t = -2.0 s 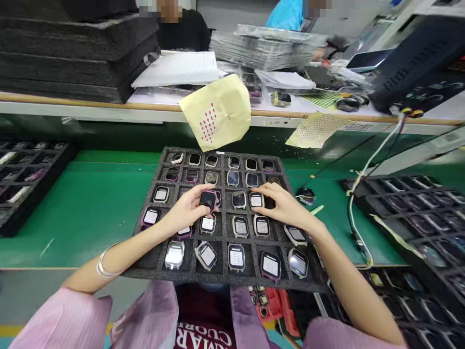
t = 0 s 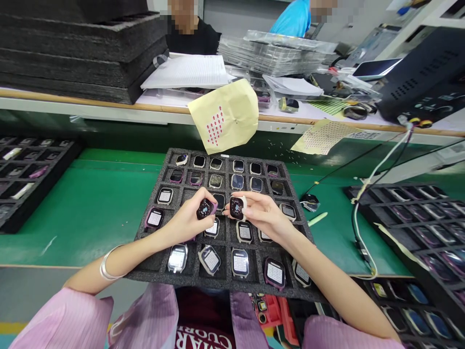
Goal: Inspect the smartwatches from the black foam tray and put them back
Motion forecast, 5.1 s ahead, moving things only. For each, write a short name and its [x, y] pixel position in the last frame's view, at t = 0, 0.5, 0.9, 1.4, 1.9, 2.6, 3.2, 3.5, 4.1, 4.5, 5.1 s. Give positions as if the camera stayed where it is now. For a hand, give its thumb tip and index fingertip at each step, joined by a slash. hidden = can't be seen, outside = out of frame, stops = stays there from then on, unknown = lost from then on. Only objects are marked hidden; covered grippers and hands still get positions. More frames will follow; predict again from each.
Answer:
purple smartwatch: [206, 208] [204, 206] [206, 206] [200, 200] [206, 200] [212, 203] [211, 202] [205, 197] [201, 199] stops
silver smartwatch: [219, 201] [219, 201] [219, 201] [219, 201] [219, 201] [219, 201] [219, 201] [219, 201] [217, 199] [226, 198] [229, 199]
left hand: [211, 214]/[215, 206] [209, 212]/[213, 202] [212, 213]/[215, 204] [208, 205]/[207, 195] [216, 204]/[216, 189] [210, 208]/[218, 191] [211, 211]/[218, 190] [210, 205]/[212, 185] unknown
right hand: [244, 210]/[234, 194] [239, 210]/[230, 194] [238, 211]/[229, 196] [241, 207]/[233, 192] [242, 204]/[233, 189] [243, 205]/[235, 187] [237, 214]/[234, 187] [238, 210]/[233, 193] [210, 203]/[214, 199] [221, 192]/[218, 188] [235, 201]/[226, 187]

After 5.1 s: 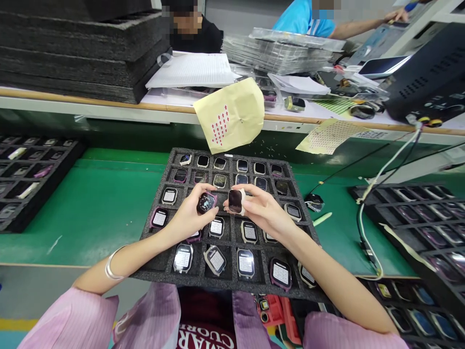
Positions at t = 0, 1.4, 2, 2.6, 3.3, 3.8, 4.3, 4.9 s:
silver smartwatch: [236, 201] [233, 209] [237, 210] [237, 203] [240, 204] [239, 208] [225, 202] [222, 203]
left hand: [215, 208]/[216, 191] [213, 209]/[211, 199] [211, 212]/[212, 200] [213, 198]/[217, 189] [215, 209]/[220, 193] [222, 202]/[220, 194] [223, 207]/[219, 190] [221, 209]/[218, 189]
right hand: [242, 202]/[232, 188] [236, 211]/[227, 197] [240, 214]/[231, 200] [241, 201]/[231, 187] [239, 205]/[232, 187] [242, 199]/[232, 190] [217, 212]/[215, 194] [280, 184]/[281, 184]

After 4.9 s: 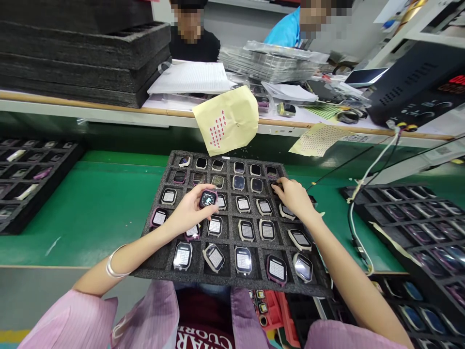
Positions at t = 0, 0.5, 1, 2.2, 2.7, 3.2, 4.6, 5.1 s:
black smartwatch: [277, 185] [279, 173] [237, 195] [237, 205] [237, 205] [236, 203] [240, 200] [241, 203]
left hand: [219, 206]/[216, 188] [216, 206]/[216, 189] [214, 205]/[215, 190] [213, 209]/[218, 196] [209, 208]/[217, 196] [213, 207]/[218, 193] stops
right hand: [274, 184]/[276, 184] [276, 171]/[270, 169] [242, 192]/[234, 182] [239, 208]/[231, 195] [239, 207]/[234, 194] [238, 206]/[232, 194] [246, 199]/[236, 186] [242, 204]/[235, 188]

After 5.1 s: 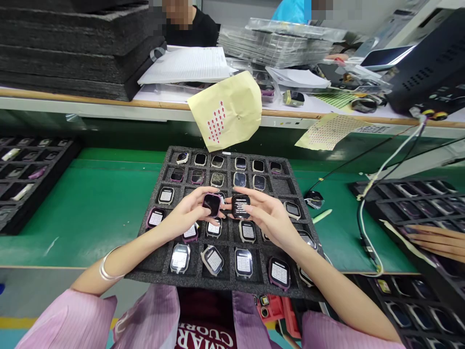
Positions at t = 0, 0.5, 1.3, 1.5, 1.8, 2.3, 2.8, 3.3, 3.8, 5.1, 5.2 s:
purple smartwatch: [212, 205] [211, 203] [212, 203] [207, 203] [203, 203] [204, 205] [204, 206] [203, 204] [202, 204] [207, 199] [207, 200]
black smartwatch: [240, 206] [248, 202] [282, 183] [282, 183] stops
silver smartwatch: [259, 181] [259, 181] [259, 181] [258, 183] [258, 180] [231, 197] [236, 209] [237, 213] [235, 214] [236, 205] [236, 205]
right hand: [242, 206]/[235, 188] [245, 212]/[240, 186] [270, 183]/[265, 178] [253, 182]/[254, 176] [256, 174]/[256, 175] [241, 193]/[231, 181] [242, 209]/[232, 192] [241, 214]/[231, 197] [238, 215]/[228, 199] [241, 200]/[229, 189] [241, 201]/[231, 188]

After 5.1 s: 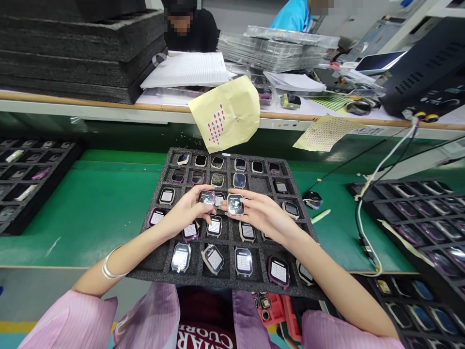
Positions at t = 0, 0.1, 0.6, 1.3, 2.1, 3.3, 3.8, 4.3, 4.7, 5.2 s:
silver smartwatch: [235, 204] [236, 203] [236, 206] [238, 211] [243, 200] hidden [259, 183] stops
silver smartwatch: [239, 179] [239, 179] [239, 179] [239, 179] [239, 179] [243, 177] [233, 194] [234, 203] stops
left hand: [214, 205]/[215, 188] [211, 207]/[215, 189] [210, 209]/[217, 189] [220, 206]/[222, 194] [221, 213]/[220, 192] [214, 210]/[215, 194] [212, 207]/[213, 192] [212, 209]/[215, 194] stops
right hand: [241, 199]/[229, 189] [241, 200]/[231, 188] [238, 208]/[230, 189] [241, 201]/[230, 192] [241, 213]/[235, 184] [240, 176]/[237, 170] [238, 195]/[229, 181] [238, 207]/[226, 190] stops

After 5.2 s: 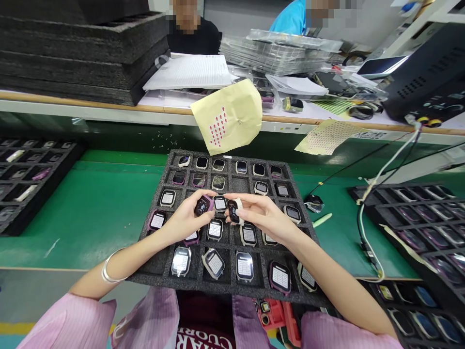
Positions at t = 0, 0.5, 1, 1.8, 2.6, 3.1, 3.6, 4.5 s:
silver smartwatch: [235, 210] [233, 211] [234, 214] [234, 204] [239, 197] [240, 183] stops
silver smartwatch: [219, 182] [219, 182] [219, 182] [219, 182] [219, 182] [219, 182] [217, 181] [230, 200]
right hand: [236, 212]/[224, 196] [234, 214]/[223, 198] [234, 216]/[222, 201] [237, 207]/[230, 185] [235, 208]/[233, 189] [230, 185]/[226, 181] [211, 186]/[216, 188] [233, 207]/[225, 187]

